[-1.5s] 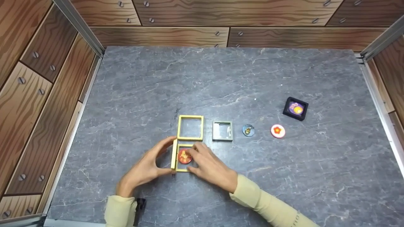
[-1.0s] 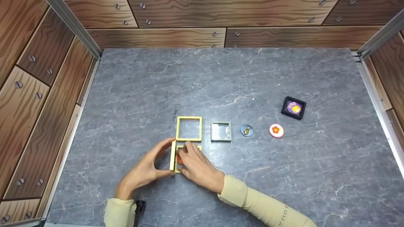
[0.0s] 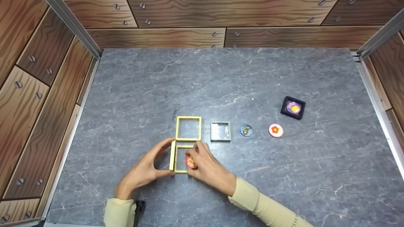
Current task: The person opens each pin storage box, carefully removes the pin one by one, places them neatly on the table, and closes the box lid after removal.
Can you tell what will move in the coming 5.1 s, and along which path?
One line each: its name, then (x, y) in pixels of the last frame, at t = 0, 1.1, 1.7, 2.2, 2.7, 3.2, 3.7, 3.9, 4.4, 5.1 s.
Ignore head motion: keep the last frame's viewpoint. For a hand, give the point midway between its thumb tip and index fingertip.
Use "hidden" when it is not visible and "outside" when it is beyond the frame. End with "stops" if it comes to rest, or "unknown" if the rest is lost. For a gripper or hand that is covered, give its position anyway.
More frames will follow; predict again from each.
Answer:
red pin with yellow flower: (191, 161) (224, 160) (241, 159) (249, 158) stops
right hand: (194, 163) (227, 160) (244, 159) (250, 159) (251, 158) (250, 158) (249, 154) (249, 151) (226, 153) (198, 149)

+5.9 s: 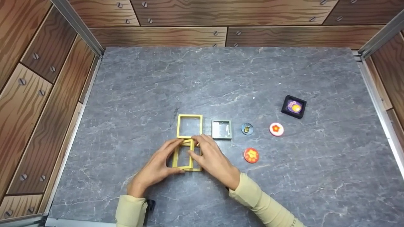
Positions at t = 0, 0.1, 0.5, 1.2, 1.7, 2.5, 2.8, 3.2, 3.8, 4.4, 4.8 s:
left hand: (191, 157) (191, 157) (192, 157) (194, 158) (194, 158) (195, 158) (195, 159) (195, 159) (196, 161) (202, 152) (213, 146)
right hand: (196, 147) (196, 147) (200, 148) (205, 150) (204, 151) (204, 151) (205, 152) (205, 151) (204, 152) (211, 149) (221, 149)

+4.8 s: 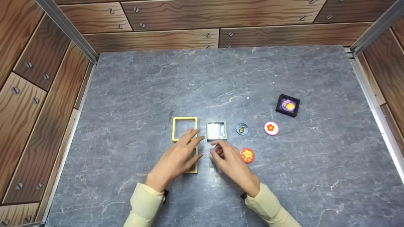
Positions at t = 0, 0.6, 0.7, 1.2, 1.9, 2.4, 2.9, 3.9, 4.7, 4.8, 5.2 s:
left hand: (208, 148) (233, 138) (237, 137) (255, 131) (275, 121) (280, 115) (283, 110) (296, 114) (296, 113) (296, 113) (289, 113)
right hand: (216, 150) (238, 145) (242, 145) (258, 140) (281, 131) (292, 127) (295, 124) (297, 122) (296, 119) stops

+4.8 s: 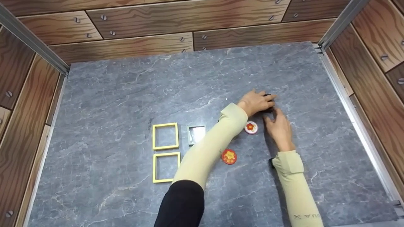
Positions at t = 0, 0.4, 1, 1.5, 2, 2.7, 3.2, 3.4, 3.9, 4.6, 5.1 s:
black square frame box: (268, 103) (264, 107) (261, 109) (258, 111) (254, 115) (246, 121) (239, 127) (237, 128) (232, 134) (224, 147) (223, 151)
purple and yellow pin: hidden hidden hidden hidden (250, 118) (245, 121) (238, 127) (236, 128) (231, 134) (222, 147) (222, 150)
left hand: (273, 110) (267, 110) (262, 111) (258, 114) (253, 118) (248, 125) (245, 130) (244, 131) (241, 137) (234, 149) (235, 152)
right hand: (273, 115) (272, 114) (270, 113) (267, 114) (263, 116) (256, 122) (250, 128) (248, 129) (245, 132) (236, 142) (234, 145)

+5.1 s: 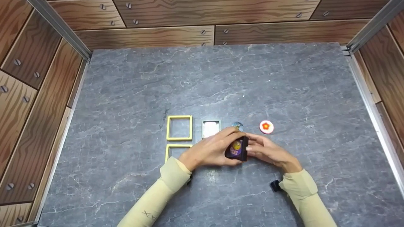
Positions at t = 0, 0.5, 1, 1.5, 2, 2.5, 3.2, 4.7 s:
black square frame box: (237, 148) (237, 148) (238, 149) (234, 149) (229, 151) (227, 152) (222, 154) (213, 159)
purple and yellow pin: (236, 148) (236, 148) (236, 148) (231, 148) (227, 150) (228, 151) (224, 154) (214, 159)
left hand: (248, 151) (249, 150) (248, 150) (244, 151) (240, 153) (236, 153) (230, 155) (211, 161)
right hand: (248, 143) (247, 143) (248, 143) (245, 145) (242, 145) (240, 146) (231, 158) (221, 162)

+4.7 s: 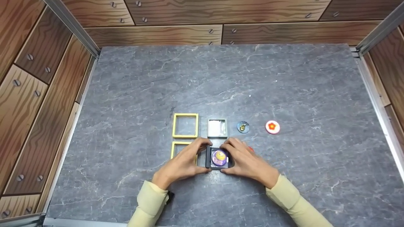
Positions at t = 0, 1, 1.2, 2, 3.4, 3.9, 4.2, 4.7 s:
purple and yellow pin: (219, 158) (219, 157) (218, 157) (218, 158) (244, 155) (258, 154) (263, 154) (275, 154)
right hand: (226, 161) (221, 158) (218, 159) (218, 162) (244, 156) (256, 155) (262, 154) (273, 154)

